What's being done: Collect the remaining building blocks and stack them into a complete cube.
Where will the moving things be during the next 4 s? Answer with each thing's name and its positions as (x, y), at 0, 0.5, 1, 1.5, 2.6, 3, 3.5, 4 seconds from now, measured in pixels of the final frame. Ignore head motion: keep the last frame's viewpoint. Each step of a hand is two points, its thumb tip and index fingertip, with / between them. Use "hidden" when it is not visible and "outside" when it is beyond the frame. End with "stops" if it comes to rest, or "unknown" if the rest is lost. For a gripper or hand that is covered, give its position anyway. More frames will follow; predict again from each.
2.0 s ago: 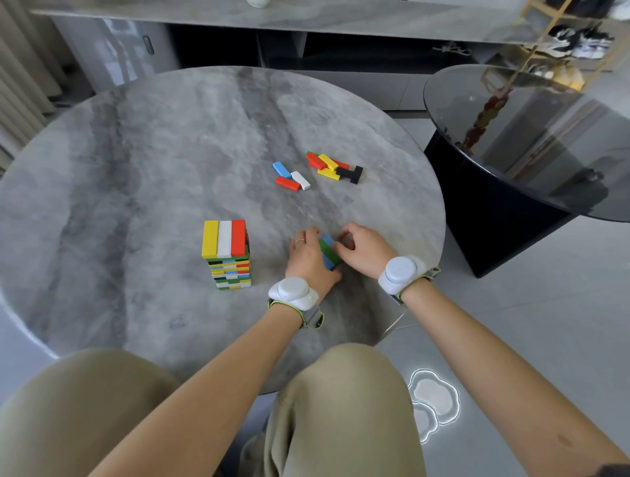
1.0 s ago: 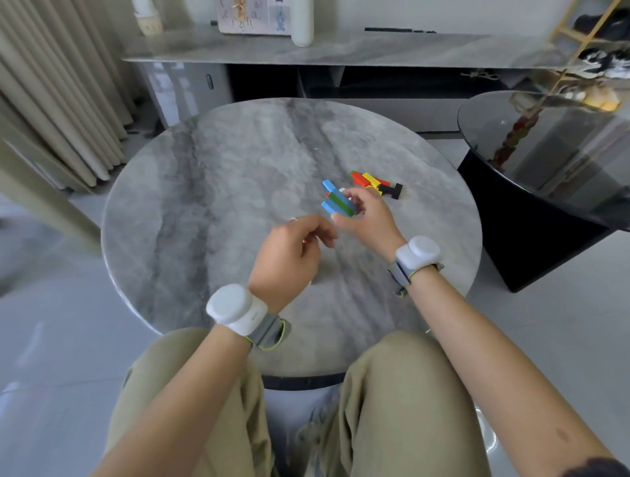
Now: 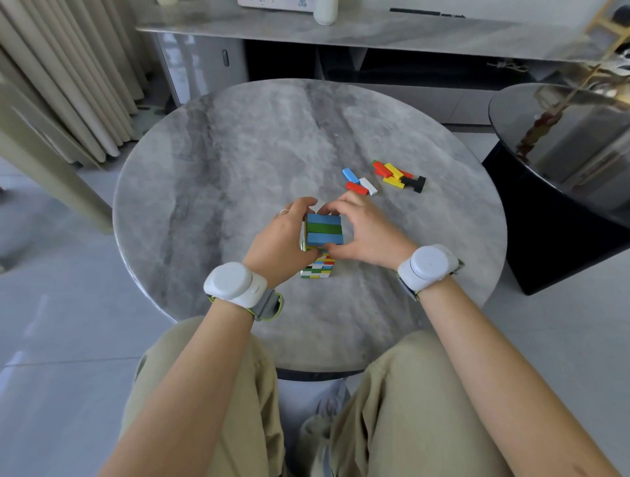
left hand: (324, 248)/(315, 199) (328, 249)/(318, 198) (326, 245)/(324, 198) (328, 244)/(325, 202) (329, 244)/(326, 199) (318, 231)/(317, 198) (314, 206)/(316, 214) (317, 206)/(328, 222)
right hand: (321, 248)/(319, 214) (320, 255)/(320, 199) (324, 250)/(323, 215) (325, 249)/(322, 214) (322, 251)/(322, 217) (334, 220)/(338, 204) (346, 187)/(317, 212) (342, 181)/(317, 207)

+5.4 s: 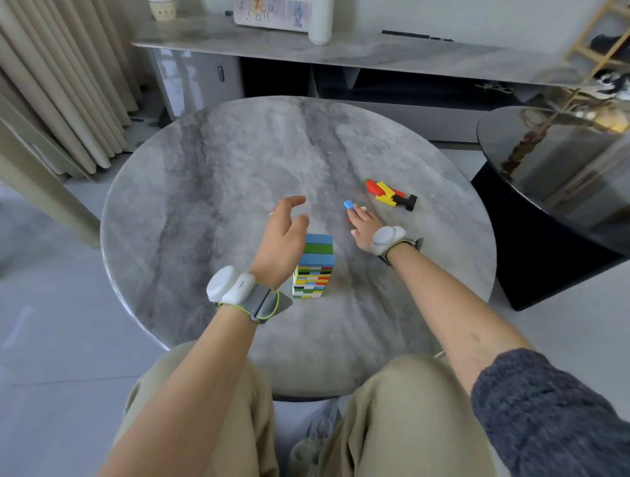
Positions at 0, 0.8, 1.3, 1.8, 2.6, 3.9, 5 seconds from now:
red-blue-white set of blocks: (354, 208) (380, 278) (368, 275) (369, 288) (377, 292) (317, 244) (317, 246)
left hand: (302, 210)/(306, 193) (396, 297)/(384, 275) (373, 304)/(366, 280) (370, 299)/(362, 279) (380, 299)/(374, 279) (316, 262)/(317, 225) (310, 269)/(318, 221)
right hand: (355, 227)/(354, 206) (376, 291)/(371, 264) (374, 289)/(360, 252) (376, 310)/(367, 268) (380, 311)/(373, 280) (320, 263)/(317, 226) (318, 272)/(316, 229)

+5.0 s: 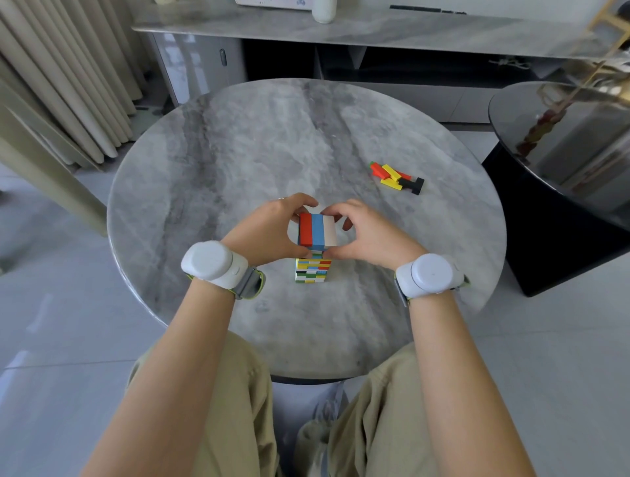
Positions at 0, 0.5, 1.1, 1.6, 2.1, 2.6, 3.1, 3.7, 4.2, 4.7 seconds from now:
left hand: (311, 252)/(319, 203) (315, 250)/(320, 202) (318, 256)/(316, 195) (302, 201)/(322, 228) (298, 200)/(315, 221) (300, 201)/(316, 222) (320, 159)/(306, 154) (422, 219)/(425, 214) (391, 226)/(395, 216) (400, 254)/(390, 242)
right hand: (319, 256)/(317, 212) (321, 252)/(318, 212) (321, 256)/(322, 200) (339, 187)/(320, 206) (333, 191)/(312, 212) (332, 187)/(313, 217) (374, 185)/(361, 186) (408, 188)/(412, 164) (374, 180)/(371, 167) (400, 250)/(381, 231)

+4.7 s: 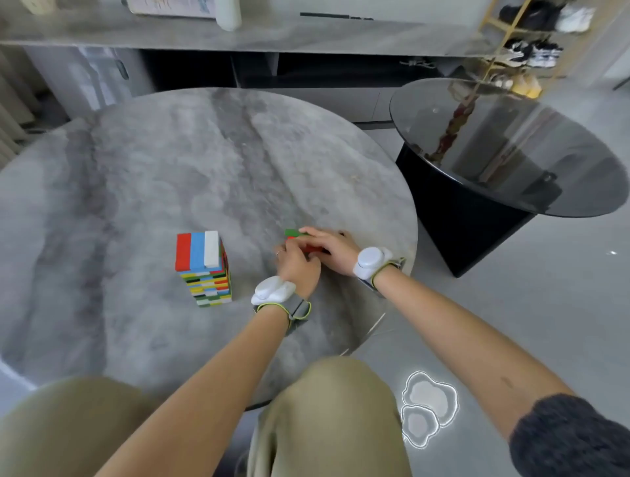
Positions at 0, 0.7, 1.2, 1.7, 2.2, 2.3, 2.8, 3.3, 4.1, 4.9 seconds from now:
red-yellow-black set of blocks: hidden (306, 266) (300, 270) (288, 283) (294, 286) (295, 291) (293, 291) (292, 290) (290, 285) (216, 217)
yellow-red-red set of blocks: hidden hidden hidden (304, 268) (290, 264) stops
green block: (292, 233) (290, 246) stops
left hand: (310, 257)/(301, 246) (299, 278)/(298, 253) (279, 292)/(291, 256) (292, 305)/(287, 268) (289, 301)/(292, 271) (289, 308)/(291, 274) (297, 310)/(288, 273) (286, 325)/(269, 272) (254, 314)/(260, 316) (206, 278)/(181, 207)
right hand: (313, 252)/(293, 236) (308, 282)/(306, 260) (303, 279)/(308, 265) (326, 272)/(309, 254) (313, 274)/(308, 257) (300, 284)/(296, 267) (298, 294)/(292, 270) (274, 303)/(308, 280) (280, 300)/(294, 273) (197, 241)/(205, 209)

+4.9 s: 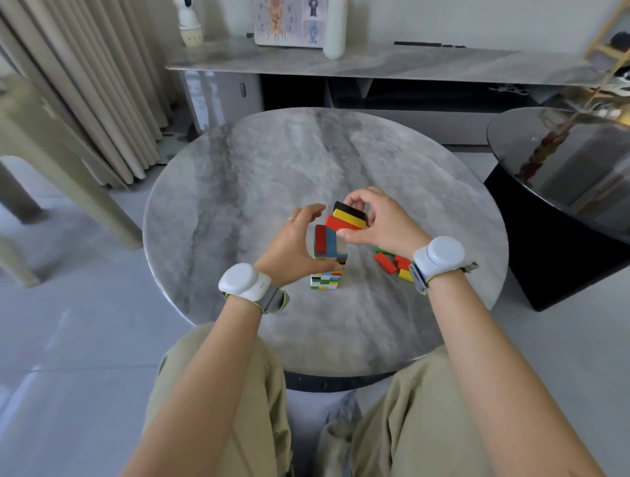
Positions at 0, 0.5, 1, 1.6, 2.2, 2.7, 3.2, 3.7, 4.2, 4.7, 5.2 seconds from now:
red-yellow-black set of blocks: (348, 217) (335, 232) (334, 236) (333, 237) (333, 237) (333, 236) (332, 236) (332, 235) (332, 235) stops
left hand: (341, 265)/(325, 207) (332, 260)/(324, 202) (333, 256)/(323, 201) (314, 219)/(310, 208) (319, 220)/(319, 209) (343, 229)/(319, 192) (337, 256)/(330, 208) (335, 257)/(331, 212) (336, 257)/(332, 212) (336, 254)/(333, 211) (386, 237)/(395, 206)
right hand: (337, 234)/(344, 210) (328, 249)/(327, 219) (324, 254)/(324, 216) (362, 194)/(349, 207) (352, 195)/(338, 210) (345, 213)/(345, 194) (336, 261)/(333, 222) (334, 260)/(331, 222) (333, 258)/(331, 223) (332, 257)/(331, 223) (425, 238)/(410, 219)

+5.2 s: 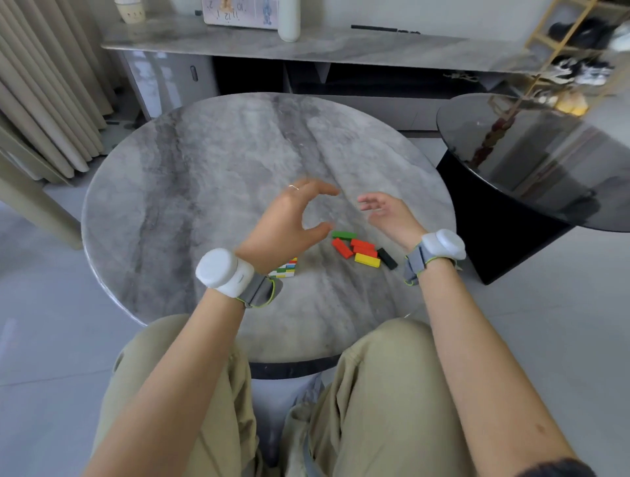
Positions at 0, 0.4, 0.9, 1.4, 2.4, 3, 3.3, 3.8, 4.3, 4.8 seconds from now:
yellow-red-red set of blocks: (357, 253) (370, 256) (359, 263) (355, 264) (356, 274) (356, 274) (356, 273) (362, 231) (282, 209) (280, 212)
black block: (387, 259) (391, 259) hidden hidden (400, 266) (400, 266) (400, 266) (400, 266) hidden hidden
left hand: (331, 221)/(338, 190) (372, 279)/(356, 240) (360, 270)/(352, 243) (344, 280)/(354, 247) (358, 292)/(350, 254) (355, 294)/(351, 257) (353, 290)/(353, 259) (357, 247)/(357, 211) (283, 227)/(280, 188) (283, 228)/(280, 186)
right hand: (376, 221)/(361, 203) (380, 270)/(365, 250) (361, 271)/(361, 253) (360, 275)/(354, 248) (360, 288)/(356, 258) (357, 287)/(353, 260) (357, 287)/(354, 263) (361, 249)/(359, 217) (286, 229)/(283, 201) (283, 231)/(280, 203)

